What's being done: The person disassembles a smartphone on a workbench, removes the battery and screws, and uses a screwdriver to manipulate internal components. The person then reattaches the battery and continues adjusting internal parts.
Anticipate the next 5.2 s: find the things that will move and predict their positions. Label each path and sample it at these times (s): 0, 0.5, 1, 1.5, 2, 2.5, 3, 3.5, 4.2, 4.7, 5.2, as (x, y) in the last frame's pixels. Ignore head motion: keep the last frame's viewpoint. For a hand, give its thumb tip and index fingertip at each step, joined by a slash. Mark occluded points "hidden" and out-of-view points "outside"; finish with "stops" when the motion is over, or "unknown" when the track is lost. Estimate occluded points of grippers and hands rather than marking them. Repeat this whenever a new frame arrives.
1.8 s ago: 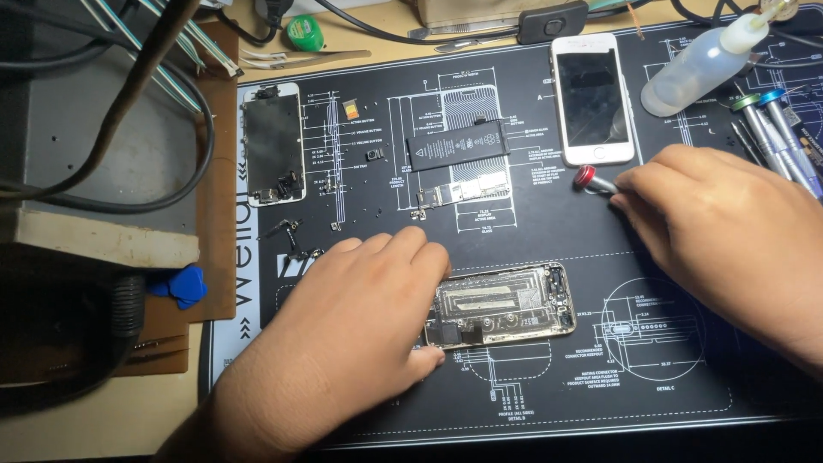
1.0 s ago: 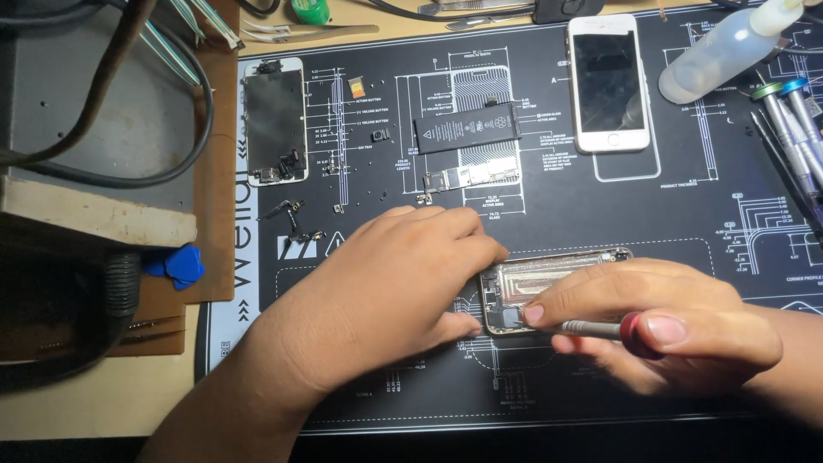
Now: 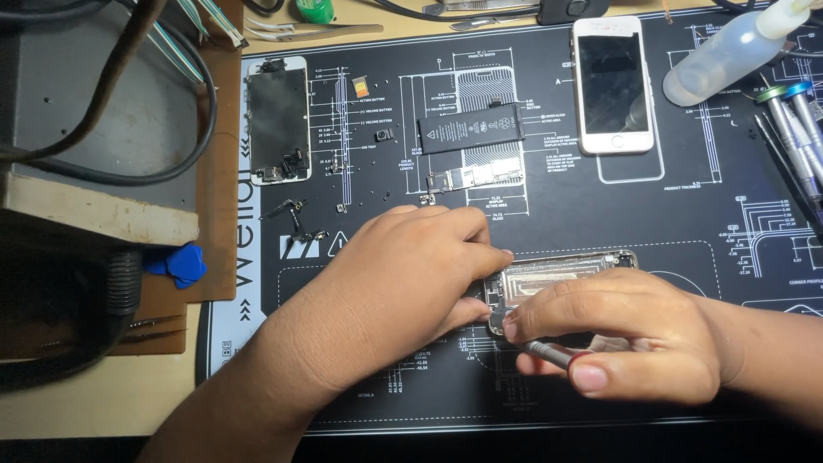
silver screwdriver with red cap: (543, 350) (531, 363) (524, 360) (526, 384) (531, 370) (534, 365) (531, 348) (550, 331) (538, 342) (532, 358) (534, 347)
open phone rear housing: (561, 293) (565, 305) (564, 319) (576, 318) (571, 311) (570, 311) (561, 307) stops
left hand: (485, 318)/(497, 271) (517, 382)/(551, 360) (539, 391)/(545, 369) (522, 398)/(513, 391) (513, 375)/(511, 372) (472, 334)/(496, 338) (436, 303)/(442, 305) (429, 303)/(435, 287) (432, 305)/(433, 289) (465, 332)/(482, 323) (539, 377)/(512, 338)
right hand: (577, 368)/(516, 337) (552, 382)/(578, 406) (553, 373)/(562, 369) (550, 436)/(550, 408) (549, 407)/(537, 386) (558, 388)/(511, 348) (532, 364)/(554, 355) (541, 348)/(589, 317) (538, 357)/(569, 341) (574, 392)/(545, 364) (551, 361)/(572, 348)

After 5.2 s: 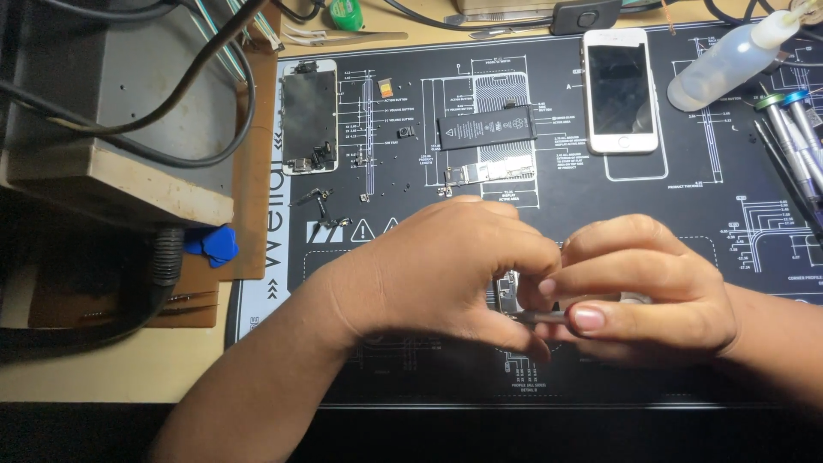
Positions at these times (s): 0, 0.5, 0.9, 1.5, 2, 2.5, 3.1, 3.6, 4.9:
silver screwdriver with red cap: (543, 318) (550, 324) (550, 318) (654, 213) (641, 231) (626, 238) (551, 253) (551, 245) (578, 289)
left hand: (547, 344)/(523, 309) (507, 315)/(509, 300) (471, 275)/(494, 270) (503, 319)/(508, 321) (511, 308)/(497, 306) (508, 300)/(489, 293) (486, 290)/(478, 292) (476, 295)/(472, 291) (418, 232)/(419, 233)
right hand: (558, 333)/(578, 315) (563, 349)/(576, 325) (553, 337)/(575, 307) (627, 235)/(754, 152) (623, 255)/(730, 184) (607, 246)/(679, 179) (555, 280)/(581, 200) (556, 272)/(582, 187) (567, 304)/(624, 263)

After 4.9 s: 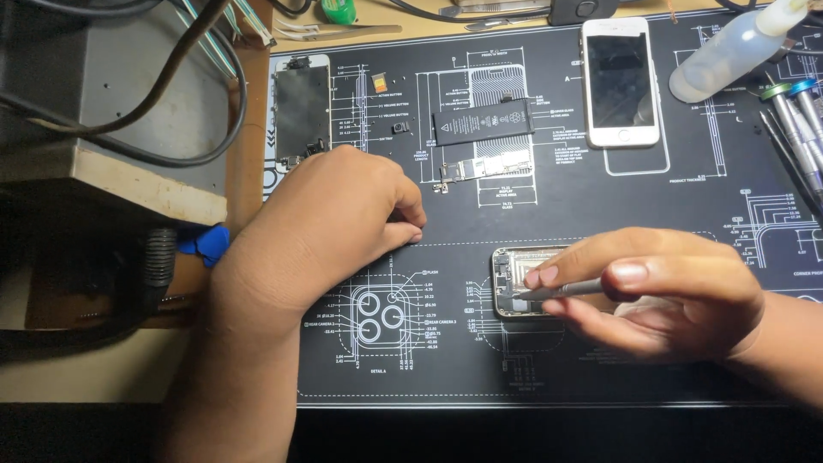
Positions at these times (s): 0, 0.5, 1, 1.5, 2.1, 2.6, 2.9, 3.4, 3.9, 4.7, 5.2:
silver screwdriver with red cap: (572, 289) (749, 149) (597, 275) (680, 207) (655, 214) (603, 234) (652, 188) (795, 119) (802, 130) (764, 146) (709, 195)
open phone rear housing: (566, 282) (566, 282) (561, 282) (576, 276) (582, 269) (580, 271) (581, 271) (581, 271) (581, 271) (560, 266) (560, 265)
left hand: (411, 231)/(412, 232) (523, 206)/(508, 214) (535, 212)/(522, 214) (539, 272)/(518, 264) (565, 312)/(553, 303) (536, 188)/(522, 194) (496, 192)/(478, 221) (595, 194)/(575, 199) (595, 190)/(588, 183) (547, 308)/(555, 220) (544, 305)/(569, 239)
right hand: (563, 304)/(619, 262) (749, 173)/(735, 112) (587, 306)/(556, 243) (637, 200)/(670, 212) (604, 225)/(571, 188) (611, 315)/(569, 210) (630, 253)/(627, 194) (739, 105)/(730, 129) (739, 115)/(725, 134) (712, 165)/(761, 69) (661, 214)/(807, 161)

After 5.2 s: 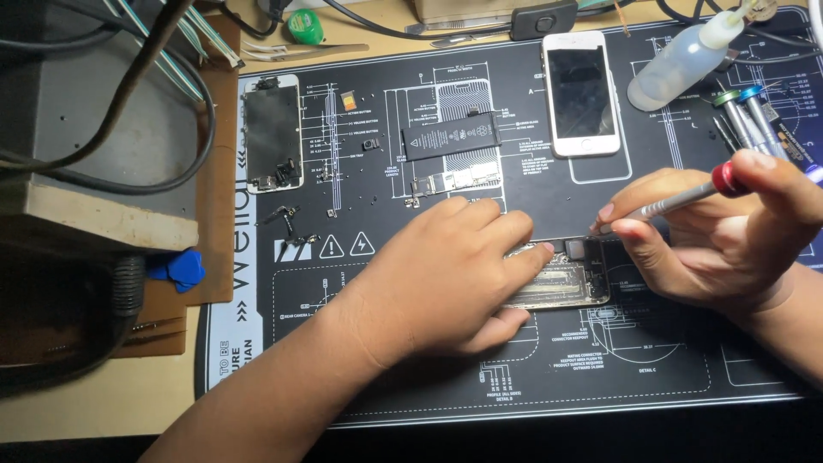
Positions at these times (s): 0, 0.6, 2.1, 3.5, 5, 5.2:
silver screwdriver with red cap: (666, 206) (715, 182) (654, 258) (644, 248) (662, 155) (679, 149)
left hand: (519, 316)/(540, 250) (523, 317)/(576, 244) (516, 313)/(564, 246) (506, 312)/(557, 246) (488, 203)/(520, 184) (486, 205)/(515, 180)
right hand: (626, 223)/(750, 174) (667, 194)/(705, 160) (619, 263)/(671, 258) (608, 269)/(699, 233) (610, 161)/(644, 156) (624, 147)/(650, 148)

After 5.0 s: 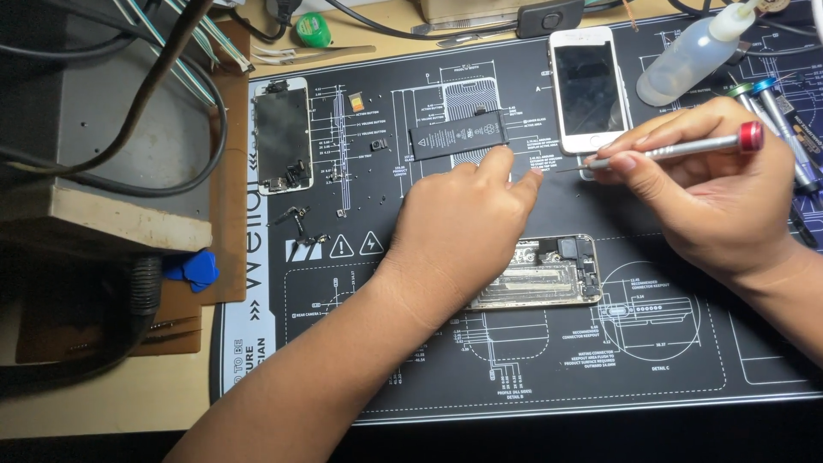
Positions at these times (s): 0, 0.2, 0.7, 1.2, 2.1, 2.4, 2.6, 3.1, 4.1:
silver screwdriver with red cap: (669, 152) (685, 145) (669, 139) (652, 149) (670, 141) (708, 140) (709, 189) (664, 224) (634, 246)
open phone rear housing: (530, 273) (530, 273) (530, 273) (530, 273) (530, 273) (530, 273) (530, 273) (510, 267) (508, 268)
left hand: (495, 203)/(526, 183) (493, 205)/(521, 179) (486, 207)/(522, 160) (511, 196)/(552, 150) (505, 194)/(546, 142) (531, 213)/(514, 215) (555, 296)/(535, 228) (523, 307)/(535, 238) (523, 306)/(544, 238)
right hand: (616, 159)/(651, 154) (630, 145)/(657, 145) (619, 142)/(643, 144) (602, 149)/(627, 149) (618, 142)/(650, 138) (660, 140)/(649, 146) (654, 194)/(707, 170) (626, 245)/(720, 184) (585, 265)/(631, 244)

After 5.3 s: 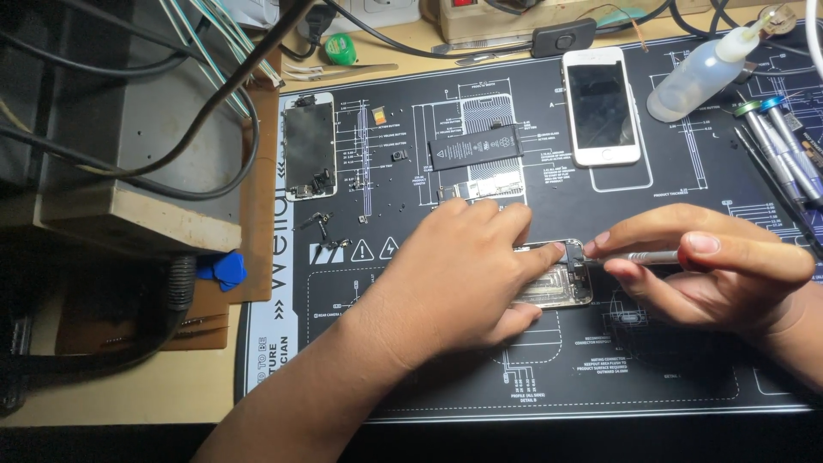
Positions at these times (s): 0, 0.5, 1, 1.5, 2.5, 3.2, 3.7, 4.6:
silver screwdriver with red cap: (647, 257) (639, 252) (656, 240) (639, 246) (643, 240) (630, 246) (630, 236) (634, 240)
left hand: (536, 311)/(554, 246) (538, 309)/(555, 247) (534, 311)/(551, 249) (536, 313)/(551, 248) (536, 314)/(540, 256) (534, 312)/(535, 263) stops
right hand: (616, 270)/(624, 247) (613, 276)/(686, 238) (634, 250)/(688, 192) (616, 266)/(688, 223) (615, 257)/(700, 213) (603, 263)/(673, 229) (619, 260)/(676, 208) (605, 261)/(679, 217)

